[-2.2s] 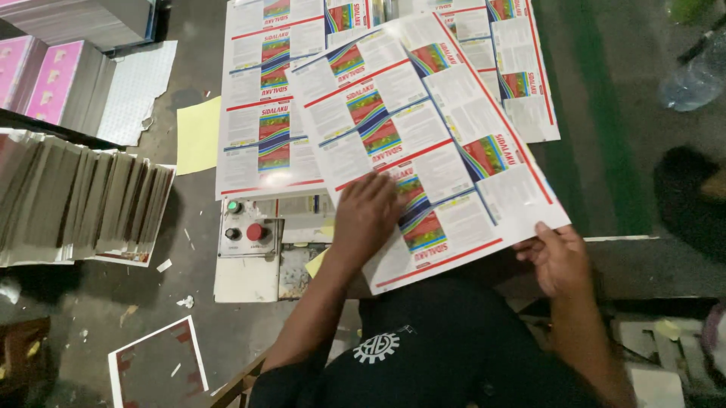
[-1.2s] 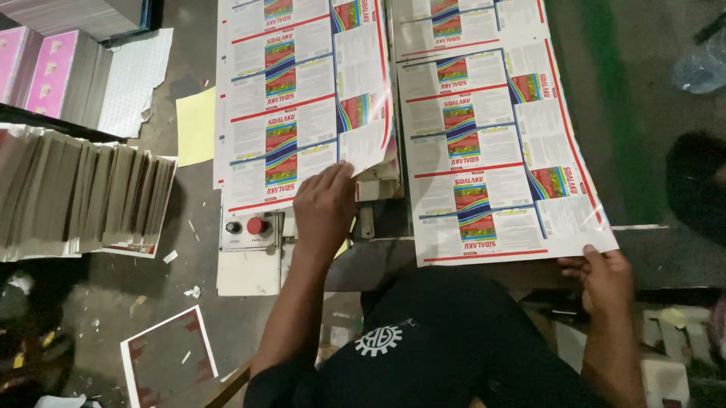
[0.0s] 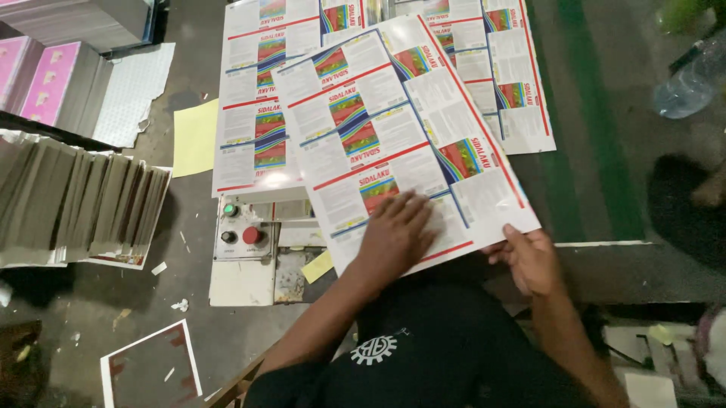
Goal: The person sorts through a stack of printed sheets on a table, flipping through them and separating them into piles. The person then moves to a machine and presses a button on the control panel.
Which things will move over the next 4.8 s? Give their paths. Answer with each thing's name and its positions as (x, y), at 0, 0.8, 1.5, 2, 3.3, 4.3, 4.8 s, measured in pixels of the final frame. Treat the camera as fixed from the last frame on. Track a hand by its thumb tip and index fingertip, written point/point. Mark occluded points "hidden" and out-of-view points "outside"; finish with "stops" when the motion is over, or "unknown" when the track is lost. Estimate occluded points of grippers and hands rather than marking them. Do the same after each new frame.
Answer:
printed label sheet: (403, 147) (515, 166) (488, 127) (497, 101) (497, 101) hidden hidden
printed label sheet: (259, 91) (309, 95) (315, 107) (364, 131) (502, 162) (493, 86) (493, 86)
printed label sheet: hidden hidden hidden (246, 104) (306, 96) (367, 138) (436, 158)
left hand: (437, 238)/(432, 211) (347, 181)/(346, 166) (358, 188)/(355, 178) (445, 241)/(446, 224) (343, 171)/(340, 162) (448, 243)/(449, 226) (372, 191)/(364, 173)
right hand: (509, 229)/(496, 227) (595, 264)/(594, 255) (560, 215)/(557, 210) (479, 243)/(466, 230) (582, 260)/(578, 253) (472, 243)/(460, 240) (556, 231)/(549, 225)

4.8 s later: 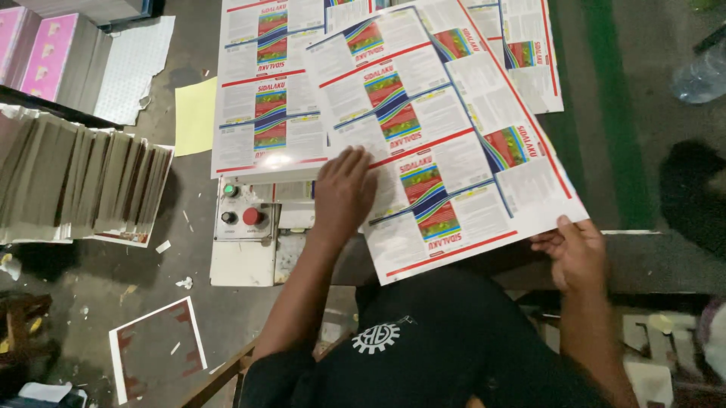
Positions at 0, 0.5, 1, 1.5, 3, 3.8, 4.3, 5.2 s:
printed label sheet: (442, 142) (518, 135) (499, 131) (488, 85) (488, 85) hidden hidden hidden
printed label sheet: (278, 79) (278, 79) (327, 72) (311, 90) (515, 142) (502, 69) stops
printed label sheet: hidden hidden hidden (223, 89) (308, 80) (331, 99) (400, 130) (516, 149)
left hand: (376, 176)/(367, 157) (358, 177)/(347, 153) (357, 167)/(356, 159) (379, 189)/(377, 178) (342, 163)/(342, 151) (393, 190)/(387, 177) (460, 233)/(459, 211) (362, 174)/(353, 142)
right hand: (562, 218)/(555, 212) (611, 245)/(605, 236) (578, 231)/(573, 223) (546, 216)/(547, 202) (598, 248)/(592, 241) (532, 213)/(532, 199) (517, 210)/(505, 201) (596, 248)/(590, 241)

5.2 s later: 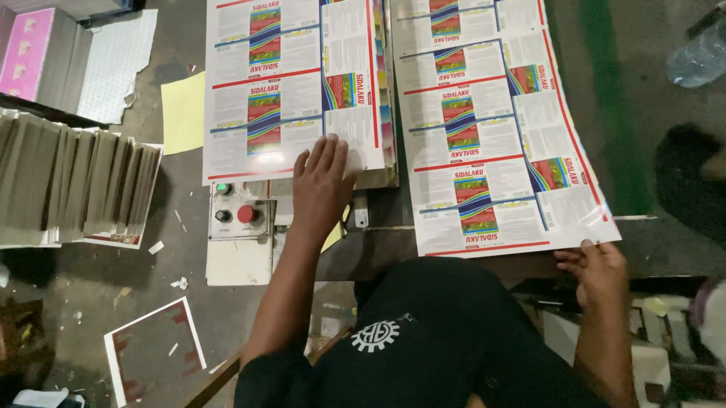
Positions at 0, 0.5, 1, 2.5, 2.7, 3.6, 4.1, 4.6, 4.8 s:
printed label sheet: (505, 147) (486, 112) (466, 8) (466, 8) (466, 8) hidden hidden hidden hidden
printed label sheet: (293, 79) (292, 78) (351, 113) (488, 134) (485, 122) (488, 0) stops
printed label sheet: hidden hidden (223, 85) (294, 76) (289, 77) (371, 130) (480, 127) (508, 144) (494, 133)
printed label sheet: hidden hidden hidden hidden hidden (224, 89) (224, 89) (293, 81) (292, 79)
left hand: (352, 175)/(343, 143) (344, 161)/(344, 153) (443, 210)/(435, 205) (328, 162)/(328, 159) (328, 163)/(328, 157) (460, 237)/(460, 222) (379, 172)/(375, 152) (350, 172)/(346, 152) (348, 170)/(346, 154)
right hand: (585, 241)/(579, 235) (557, 202)/(552, 199) (489, 216)/(479, 199) (577, 234)/(570, 228) (572, 213)/(565, 212) (485, 221)/(475, 215) (568, 217)/(565, 209) (578, 236)/(575, 229) (563, 223)/(563, 213)

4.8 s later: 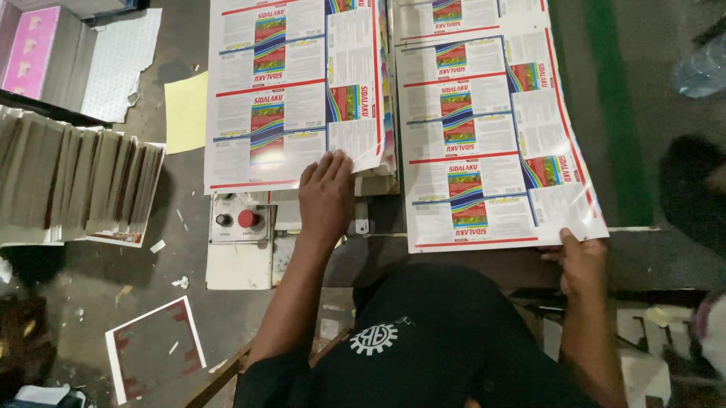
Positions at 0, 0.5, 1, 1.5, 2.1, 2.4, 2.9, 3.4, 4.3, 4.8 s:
printed label sheet: (497, 142) (481, 97) (502, 56) (502, 56) (502, 56) (502, 56) hidden hidden hidden hidden
printed label sheet: (295, 85) (293, 86) (353, 120) (437, 139) (504, 144) (490, 142) (482, 81) outside stops
printed label sheet: hidden hidden (277, 81) (277, 81) (277, 81) (295, 79) (282, 72) (307, 105) (489, 127) (480, 128)
printed label sheet: hidden hidden hidden hidden hidden hidden hidden (207, 82) (207, 82) (282, 77)
left hand: (349, 175)/(347, 159) (340, 176)/(343, 161) (442, 219)/(443, 203) (421, 210)/(415, 186) (363, 174)/(355, 151) (360, 169)/(356, 158) (357, 176)/(355, 160) (418, 199)/(416, 187) (363, 183)/(327, 150) (333, 175)/(332, 163)
right hand: (564, 231)/(563, 220) (555, 187)/(550, 185) (480, 220)/(469, 213) (537, 211)/(538, 197) (580, 236)/(584, 223) (565, 233)/(565, 226) (553, 153)/(550, 148) (492, 198)/(486, 185) (590, 220)/(597, 199) (568, 212)/(574, 194)

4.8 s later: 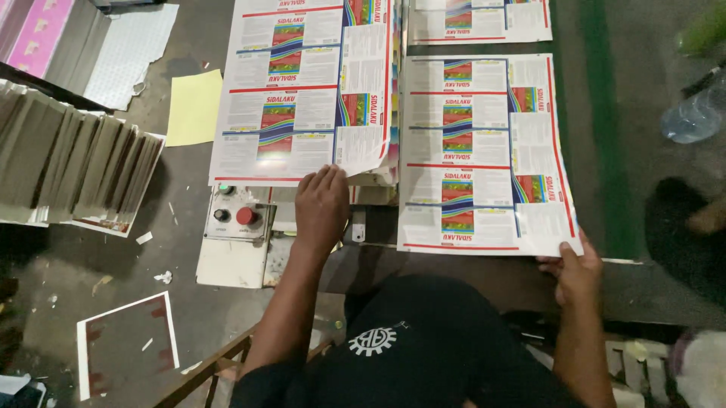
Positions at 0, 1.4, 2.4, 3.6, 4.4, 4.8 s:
printed label sheet: (485, 153) (478, 15) (478, 15) hidden hidden hidden
printed label sheet: (304, 85) (476, 161) (488, 132) (481, 30) stops
printed label sheet: hidden (297, 75) (310, 91) (476, 165) (492, 159) (465, 111)
printed label sheet: hidden hidden hidden (294, 74) (313, 94) (311, 93)
left hand: (340, 183)/(340, 172) (369, 180)/(351, 154) (353, 182)/(353, 175) (373, 184)/(355, 154) (356, 178)/(356, 169) (364, 194)/(363, 179)
right hand: (562, 243)/(570, 226) (555, 250)/(551, 241) (540, 216)/(538, 210) (565, 251)/(564, 237) (555, 245)/(558, 233) (538, 240)/(550, 229)

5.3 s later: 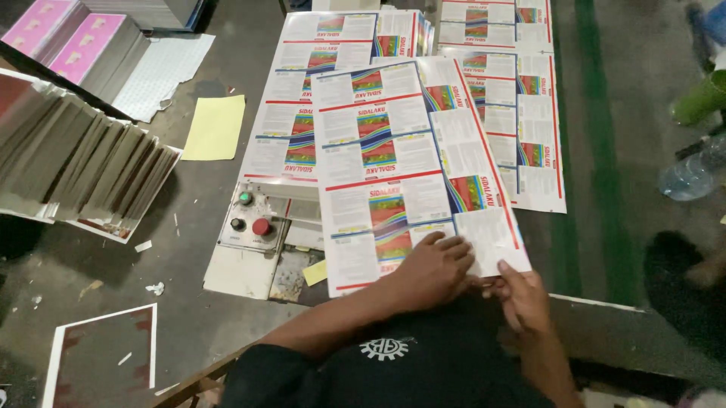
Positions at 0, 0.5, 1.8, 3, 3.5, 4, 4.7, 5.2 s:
printed label sheet: (414, 176) (494, 192) (539, 60) (539, 60) (539, 60) (539, 60) (539, 60) hidden
printed label sheet: (297, 96) (297, 96) (383, 111) (510, 218) (511, 229) (508, 175) (547, 122) (547, 122)
printed label sheet: hidden hidden hidden (344, 112) (354, 124) (362, 121) (405, 172) (475, 201)
left hand: (473, 281)/(467, 262) (400, 211)/(377, 175) (396, 210)/(397, 203) (368, 214)/(361, 185) (376, 196)/(376, 192) (385, 207)/(384, 200) (461, 276)/(459, 266) (376, 211)/(369, 193)
right hand: (499, 266)/(486, 264) (584, 296)/(582, 284) (561, 286)/(571, 277) (567, 311)/(563, 305) (557, 324)/(548, 318) (554, 255)/(549, 248) (458, 270)/(450, 255) (542, 290)/(535, 286)

